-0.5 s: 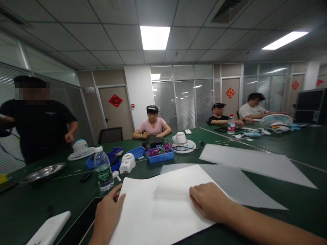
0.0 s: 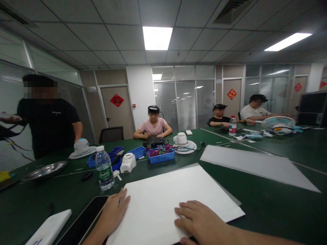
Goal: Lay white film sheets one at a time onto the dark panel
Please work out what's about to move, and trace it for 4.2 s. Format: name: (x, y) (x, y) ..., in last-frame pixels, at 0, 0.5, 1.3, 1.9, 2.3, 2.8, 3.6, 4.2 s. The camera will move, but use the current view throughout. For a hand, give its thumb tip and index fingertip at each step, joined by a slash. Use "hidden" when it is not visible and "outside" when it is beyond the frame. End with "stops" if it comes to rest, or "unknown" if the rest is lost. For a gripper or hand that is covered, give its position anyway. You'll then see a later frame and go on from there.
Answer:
translucent white film sheet: (253, 163) (253, 163) (253, 163) (268, 167) (227, 191) (180, 197) (175, 198) (175, 198)
translucent white film sheet: hidden hidden hidden hidden (261, 163) (261, 163) (262, 166) (279, 178)
left hand: (127, 196)/(126, 190) (129, 201)/(129, 191) (130, 201)/(131, 189) (133, 204)/(135, 195) (134, 200)/(134, 190) (133, 200)/(133, 188) (132, 200)/(134, 191) (132, 200)/(132, 188)
right hand: outside/(174, 225) outside/(171, 225) (206, 179)/(211, 182) (227, 169)/(229, 164) (199, 206)/(200, 205) (200, 194)/(191, 180) (224, 170)/(226, 165) (224, 166)/(226, 162)

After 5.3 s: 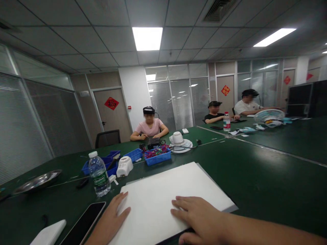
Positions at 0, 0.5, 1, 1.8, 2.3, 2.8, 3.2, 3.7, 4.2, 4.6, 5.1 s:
dark rectangular panel: hidden hidden hidden (167, 208) (174, 187) (222, 165) (225, 162) (172, 224) (166, 210) (171, 206) (171, 206)
opaque white film sheet: hidden hidden hidden (156, 194) hidden hidden hidden (236, 162) stops
translucent white film sheet: (171, 197) (168, 199) (167, 200) (164, 190) hidden hidden hidden hidden hidden hidden (254, 170)
left hand: (128, 206)/(127, 194) (126, 209)/(126, 194) (128, 207)/(127, 194) (123, 211)/(128, 193) (120, 206)/(121, 191) (120, 211)/(121, 197) (116, 214)/(118, 199) (111, 204)/(119, 198) (117, 211)/(121, 201) (117, 209)/(124, 196) (122, 206)/(126, 198)
right hand: outside/(171, 212) outside/(170, 215) outside/(175, 237) (193, 205)/(182, 202) (190, 173)/(185, 169) (218, 148)/(216, 144) (217, 144)/(215, 140) (200, 214)/(189, 201) (184, 198)/(178, 189) (209, 169)/(210, 162) (212, 170)/(207, 162)

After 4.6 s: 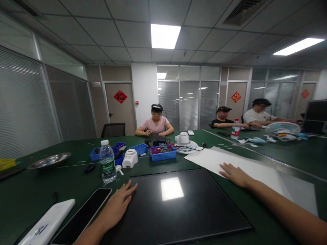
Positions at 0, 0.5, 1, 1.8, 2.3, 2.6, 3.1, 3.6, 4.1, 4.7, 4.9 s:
translucent white film sheet: hidden hidden hidden hidden hidden hidden (274, 167) (286, 171) (293, 178) (229, 194) (220, 194)
translucent white film sheet: hidden (271, 180) (278, 179) (282, 187) (189, 197) (182, 200) stops
left hand: (130, 196)/(136, 185) (135, 195)/(137, 188) (138, 194)/(140, 187) (139, 196)/(139, 188) (148, 197)/(142, 185) (141, 193)/(142, 186) (144, 194)/(141, 187) (142, 195)/(140, 187) (142, 196)/(140, 187) (144, 194)/(141, 187) (145, 195)/(140, 185)
right hand: (220, 172)/(220, 166) (224, 174)/(218, 166) (227, 173)/(232, 170) (223, 169)/(226, 168) (202, 200)/(196, 191) (210, 178)/(206, 176) (228, 173)/(229, 169) (234, 168)/(236, 164) (231, 168)/(233, 169) (208, 189)/(207, 189) (207, 195)/(204, 191)

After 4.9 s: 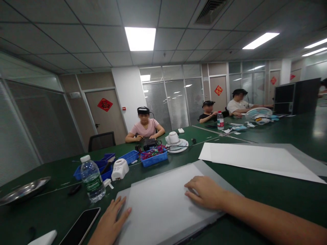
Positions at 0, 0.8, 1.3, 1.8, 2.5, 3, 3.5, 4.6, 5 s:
opaque white film sheet: (253, 158) (253, 158) (253, 158) (253, 158) (253, 158) (253, 158) hidden (165, 202) (166, 203)
translucent white film sheet: hidden (258, 160) (233, 174) (178, 194) (167, 201) (167, 204) (167, 204) hidden hidden
translucent white film sheet: (176, 200) (155, 208) (155, 208) hidden hidden hidden hidden hidden hidden
left hand: (128, 209)/(124, 199) (122, 211)/(125, 201) (122, 211)/(124, 202) (125, 209)/(125, 199) (125, 207)/(122, 197) (122, 208)/(122, 198) (120, 209)/(119, 202) (125, 210)/(120, 200) (123, 209)/(120, 200)
right hand: (187, 195)/(186, 190) (217, 163)/(219, 160) (191, 178)/(190, 177) (186, 208)/(180, 198) (189, 231)/(176, 206) (206, 168)/(204, 158) unknown

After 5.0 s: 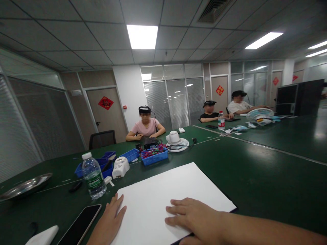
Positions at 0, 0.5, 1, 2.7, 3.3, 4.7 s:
dark rectangular panel: hidden (227, 197) (166, 213) (212, 162) (172, 207) (167, 206)
opaque white film sheet: (169, 201) (167, 194) (167, 185) hidden (218, 151) (241, 156)
left hand: (125, 206)/(122, 197) (121, 203)/(125, 196) (129, 210)/(131, 194) (121, 208)/(123, 194) (119, 200)/(123, 196) (121, 208)/(123, 199)
right hand: outside/(165, 222) (187, 240)/(180, 231) (198, 200)/(189, 197) (207, 146)/(207, 142) (183, 239)/(179, 230) (208, 155)/(220, 152)

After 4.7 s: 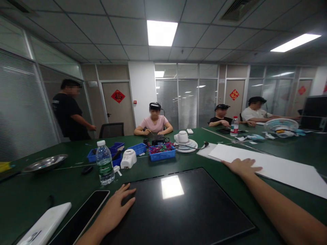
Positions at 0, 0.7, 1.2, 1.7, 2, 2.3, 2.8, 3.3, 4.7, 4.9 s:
opaque white film sheet: (263, 166) (263, 166) (255, 175) (235, 197) (205, 200) (203, 208) stops
translucent white film sheet: hidden hidden hidden (273, 165) (273, 165) (270, 165) (275, 171) (251, 192) (182, 205) (182, 205)
translucent white film sheet: hidden hidden hidden hidden hidden hidden hidden (280, 170) (280, 179) (284, 184)
left hand: (134, 198)/(135, 189) (132, 198)/(134, 190) (137, 197)/(137, 189) (140, 193)/(138, 187) (138, 202)/(137, 184) (134, 203)/(137, 188) (139, 201)/(136, 193) (138, 200)/(134, 189) (135, 197)/(134, 188) (135, 197)/(134, 189)
right hand: (223, 160)/(236, 158) (224, 165)/(225, 161) unknown

